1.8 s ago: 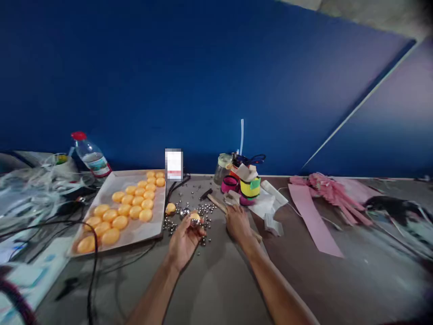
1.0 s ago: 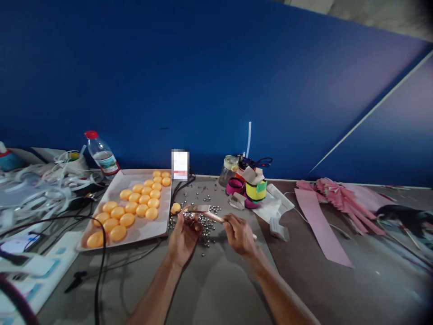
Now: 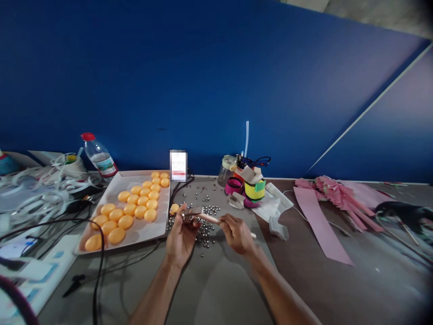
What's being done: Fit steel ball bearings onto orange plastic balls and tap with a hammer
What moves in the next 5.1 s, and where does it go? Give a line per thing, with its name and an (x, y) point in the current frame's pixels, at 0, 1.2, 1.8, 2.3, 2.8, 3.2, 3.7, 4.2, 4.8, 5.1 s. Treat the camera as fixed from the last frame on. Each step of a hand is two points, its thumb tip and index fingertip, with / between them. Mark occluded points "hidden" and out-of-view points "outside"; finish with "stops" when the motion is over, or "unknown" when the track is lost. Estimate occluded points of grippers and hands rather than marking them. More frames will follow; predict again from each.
wooden-handled hammer: (212, 219) (218, 213) (229, 209) (228, 211) (231, 212) stops
orange ball studded with steel bearings: (187, 218) (183, 216) (186, 216) (187, 217) (189, 216) (190, 218) (199, 220) (201, 223) (204, 224) (204, 224)
small steel bearing: hidden hidden hidden hidden hidden hidden (218, 219) (217, 222) (210, 225) (210, 225)
left hand: (183, 216)/(184, 206) (176, 214)/(186, 210) (180, 214)/(188, 210) (181, 215)/(190, 211) (182, 215)/(191, 211) (183, 215)/(193, 209) (194, 219)/(195, 209) (200, 222)/(202, 213) (202, 225)/(203, 211) (204, 226)/(204, 211)
right hand: (222, 223)/(218, 225) (226, 218)/(221, 219) (232, 212)/(230, 206) (230, 213)/(230, 209) (223, 215)/(219, 214) (221, 217)/(220, 221) (217, 217)/(217, 221) (219, 218)/(220, 221) (211, 224)/(213, 226) (211, 224)/(212, 227)

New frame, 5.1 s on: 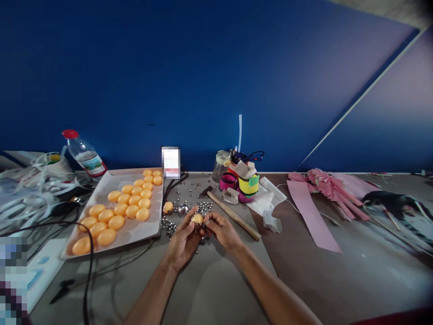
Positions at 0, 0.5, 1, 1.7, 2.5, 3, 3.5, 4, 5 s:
wooden-handled hammer: (225, 209) (225, 209) (225, 209) (225, 209) (223, 205) (209, 217) (205, 221) (204, 221) (221, 200)
orange ball studded with steel bearings: (198, 221) (198, 221) (198, 221) (198, 222) (184, 215) (175, 214) (176, 215) (178, 216) (180, 216)
left hand: (197, 223)/(197, 208) (197, 223)/(197, 209) (198, 224)/(197, 210) (196, 222)/(197, 209) (177, 214)/(186, 214) (165, 213)/(176, 213) (166, 213)/(177, 210) (169, 214)/(180, 209) (174, 213)/(180, 209)
right hand: (204, 221)/(206, 223) (204, 222)/(206, 224) (203, 221)/(207, 223) (205, 219)/(207, 223) (227, 209)/(225, 206) (218, 220)/(212, 220) (216, 223)/(211, 223) (215, 223)/(210, 223) (227, 207)/(225, 202)

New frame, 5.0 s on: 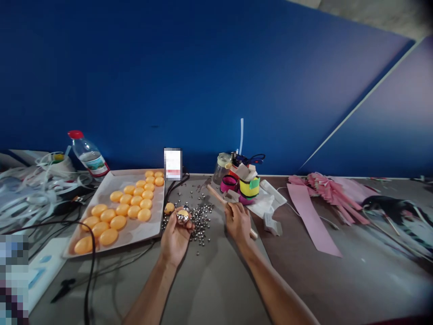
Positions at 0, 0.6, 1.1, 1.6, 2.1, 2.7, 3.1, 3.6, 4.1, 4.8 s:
wooden-handled hammer: (223, 201) (226, 207) stops
orange ball studded with steel bearings: (182, 217) (187, 216) (188, 217) (189, 216) (188, 217) (192, 217) (196, 218) (199, 221) stops
small steel bearing: hidden hidden hidden hidden hidden hidden (217, 215) (208, 222) stops
left hand: (176, 214)/(181, 209) (181, 215)/(184, 209) (182, 216)/(185, 209) (185, 216)/(188, 209) (184, 216)/(187, 209) (187, 217)/(189, 209) (190, 219)/(192, 210) (196, 222)/(197, 212) (199, 224)/(198, 212) (200, 225)/(200, 213)
right hand: (228, 208)/(227, 204) (229, 211)/(228, 206) (226, 211)/(225, 204) (214, 218)/(208, 212) (219, 217)/(212, 213) (216, 218)/(214, 220) (218, 215)/(216, 215) (210, 222)/(210, 221) (207, 224)/(208, 223) (208, 226)/(210, 224)

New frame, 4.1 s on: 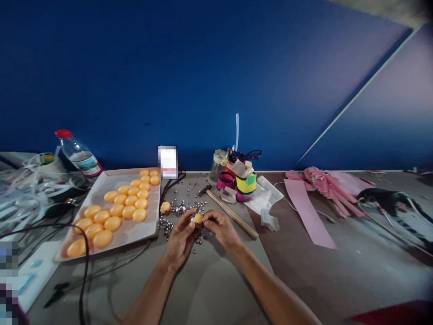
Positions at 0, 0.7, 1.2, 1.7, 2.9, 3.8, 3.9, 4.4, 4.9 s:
wooden-handled hammer: (224, 207) (224, 207) (224, 207) (224, 207) (221, 201) (207, 213) (209, 213) (219, 199) (223, 203)
orange ball studded with steel bearings: (198, 219) (199, 221) (198, 221) (199, 221) (186, 215) (177, 211) (177, 212) (181, 213) (183, 212)
left hand: (195, 223)/(193, 210) (196, 224)/(195, 212) (196, 224)/(196, 212) (196, 226)/(195, 213) (181, 216)/(186, 211) (173, 213)/(177, 211) (173, 213)/(177, 213) (176, 214)/(180, 208) (178, 214)/(182, 209)
right hand: (203, 223)/(204, 222) (204, 224)/(206, 222) (203, 225)/(207, 222) (202, 224)/(206, 224) (228, 206)/(225, 204) (217, 216)/(215, 220) (219, 216)/(215, 219) (225, 205)/(224, 205) (226, 207)/(225, 203)

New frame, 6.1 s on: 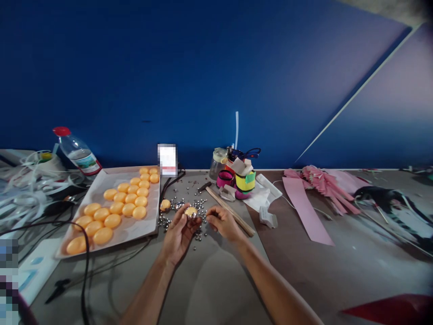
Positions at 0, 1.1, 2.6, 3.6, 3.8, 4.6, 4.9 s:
wooden-handled hammer: (223, 205) (223, 205) (223, 205) (213, 203) (207, 212) (203, 215) (203, 216)
orange ball studded with steel bearings: (191, 214) (196, 215) (198, 216) (179, 211) (178, 212) stops
left hand: (187, 214)/(188, 205) (195, 220)/(192, 210) (198, 221)/(196, 210) (172, 210)/(180, 207) (169, 210)/(178, 212) (166, 211)/(175, 206) (169, 211)/(178, 209)
right hand: (206, 217)/(208, 218) (202, 217)/(202, 218) (206, 212)/(208, 218) (216, 212)/(215, 213) (213, 218)/(213, 219) (211, 221)/(212, 223) (210, 220)/(212, 223)

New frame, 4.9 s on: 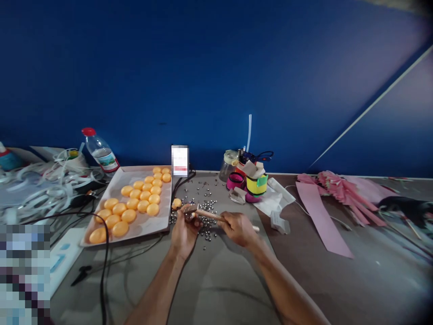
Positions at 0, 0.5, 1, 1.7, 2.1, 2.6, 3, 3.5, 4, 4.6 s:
wooden-handled hammer: (214, 216) (229, 201) (233, 206) (237, 207) stops
orange ball studded with steel bearings: (189, 213) (193, 212) (197, 213) (195, 211) (198, 212) (200, 212) (204, 213) (207, 215) stops
small steel bearing: hidden hidden hidden hidden hidden (221, 213) (215, 215) (213, 217) (214, 218) hidden
left hand: (181, 209)/(190, 207) (187, 210)/(190, 204) (195, 212)/(194, 207) (192, 211)/(191, 206) (194, 212)/(193, 207) (197, 213)/(197, 203) (201, 215)/(201, 204) (205, 217)/(205, 207) (206, 217)/(206, 208) (208, 220)/(208, 210)
right hand: (221, 221)/(222, 224) (235, 208)/(234, 200) (237, 211)/(235, 205) (223, 218)/(220, 215) (222, 221)/(219, 223) (221, 214)/(221, 216) (218, 216)/(214, 216) (216, 219)/(218, 217) (216, 219)/(216, 222) (216, 221)/(216, 221)

